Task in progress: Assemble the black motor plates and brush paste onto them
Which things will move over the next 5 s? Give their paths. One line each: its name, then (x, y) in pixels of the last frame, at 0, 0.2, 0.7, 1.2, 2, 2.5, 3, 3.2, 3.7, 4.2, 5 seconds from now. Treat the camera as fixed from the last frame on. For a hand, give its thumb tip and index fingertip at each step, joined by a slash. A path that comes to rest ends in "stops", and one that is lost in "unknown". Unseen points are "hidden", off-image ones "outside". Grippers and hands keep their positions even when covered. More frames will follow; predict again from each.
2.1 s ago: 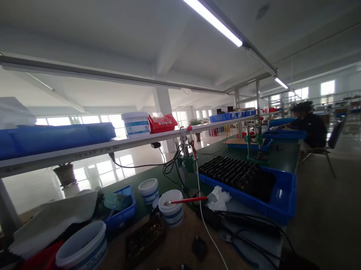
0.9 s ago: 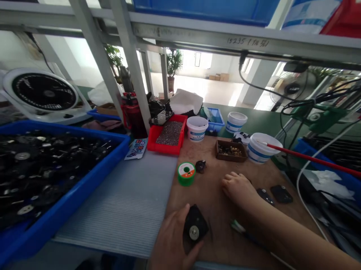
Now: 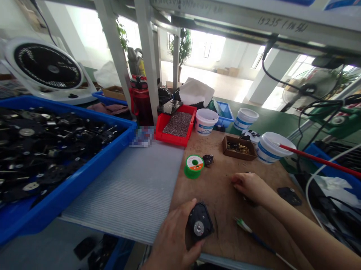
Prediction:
left hand: (193, 239)/(195, 204) (193, 239)/(196, 205) (195, 240)/(196, 204) (197, 241)/(197, 205) (200, 245)/(194, 202) (200, 244)/(195, 204) (195, 238)/(195, 205) (193, 236)/(194, 205) (195, 239)/(194, 203) (198, 245)/(192, 201) (192, 234)/(190, 201)
right hand: (236, 185)/(235, 184) (236, 186)/(235, 185) (227, 184)/(229, 184) (223, 189)/(226, 189) (202, 204)/(202, 210) (202, 207)/(201, 214) (223, 180)/(221, 181) (231, 173)/(231, 175) (224, 175)/(225, 179) (196, 208)/(195, 212) (192, 210)/(194, 212)

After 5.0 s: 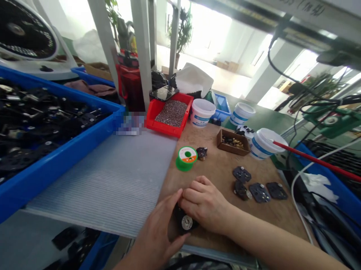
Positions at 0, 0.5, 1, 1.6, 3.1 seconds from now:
right hand: (181, 204)/(183, 205) (228, 155)/(227, 155) (228, 158)/(232, 158) (212, 194)/(210, 198) (195, 226)/(196, 233)

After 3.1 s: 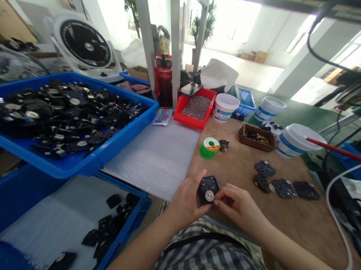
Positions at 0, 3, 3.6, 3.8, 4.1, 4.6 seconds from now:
black motor plate assembly with silver motor: (208, 190) (225, 186) (225, 190) (226, 191) (228, 190) (221, 191)
green solder wire spool: (210, 148) (224, 195) (216, 194) stops
black electric screwdriver: hidden outside (321, 136) (308, 138) (294, 145) (270, 137)
left hand: (207, 204)/(205, 173) (236, 202)/(224, 171) (236, 198)/(227, 175) (236, 198)/(227, 174) (236, 198)/(227, 178) (235, 196)/(225, 182)
right hand: (217, 200)/(218, 206) outside/(342, 160) (275, 150)/(250, 130) (268, 153)/(247, 132) (233, 163)/(235, 147) (209, 174)/(219, 156)

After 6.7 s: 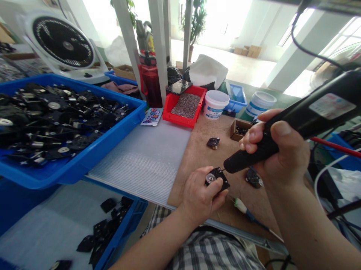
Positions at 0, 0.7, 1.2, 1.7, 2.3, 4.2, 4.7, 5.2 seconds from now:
black motor plate assembly with silver motor: (217, 180) (215, 179) (216, 179) (216, 179) (216, 179) hidden hidden (231, 234)
black electric screwdriver: (299, 120) (285, 120) (321, 143) (306, 147) (306, 148) outside stops
right hand: (271, 124)/(263, 118) (242, 132)/(244, 128) (307, 140)/(288, 131) (303, 141)/(284, 132) (270, 152)/(273, 146) outside/(360, 248) outside (274, 221)/(272, 201)

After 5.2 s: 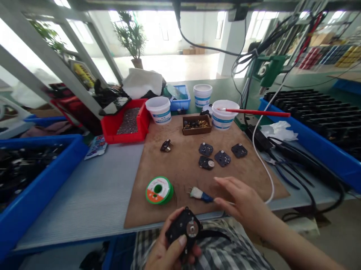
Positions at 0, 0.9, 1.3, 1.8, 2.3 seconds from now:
black motor plate assembly with silver motor: (184, 229) (178, 236) (180, 236) stops
green-tipped test plug with white cable: (197, 194) (199, 236) (200, 237) (202, 234) (200, 233)
left hand: (188, 234)/(179, 213) (178, 234)/(178, 218) (179, 233)/(178, 218) stops
right hand: (221, 196)/(217, 179) (204, 242)/(193, 224) (204, 241)/(192, 222) (200, 228)/(202, 243) (199, 228)/(201, 241)

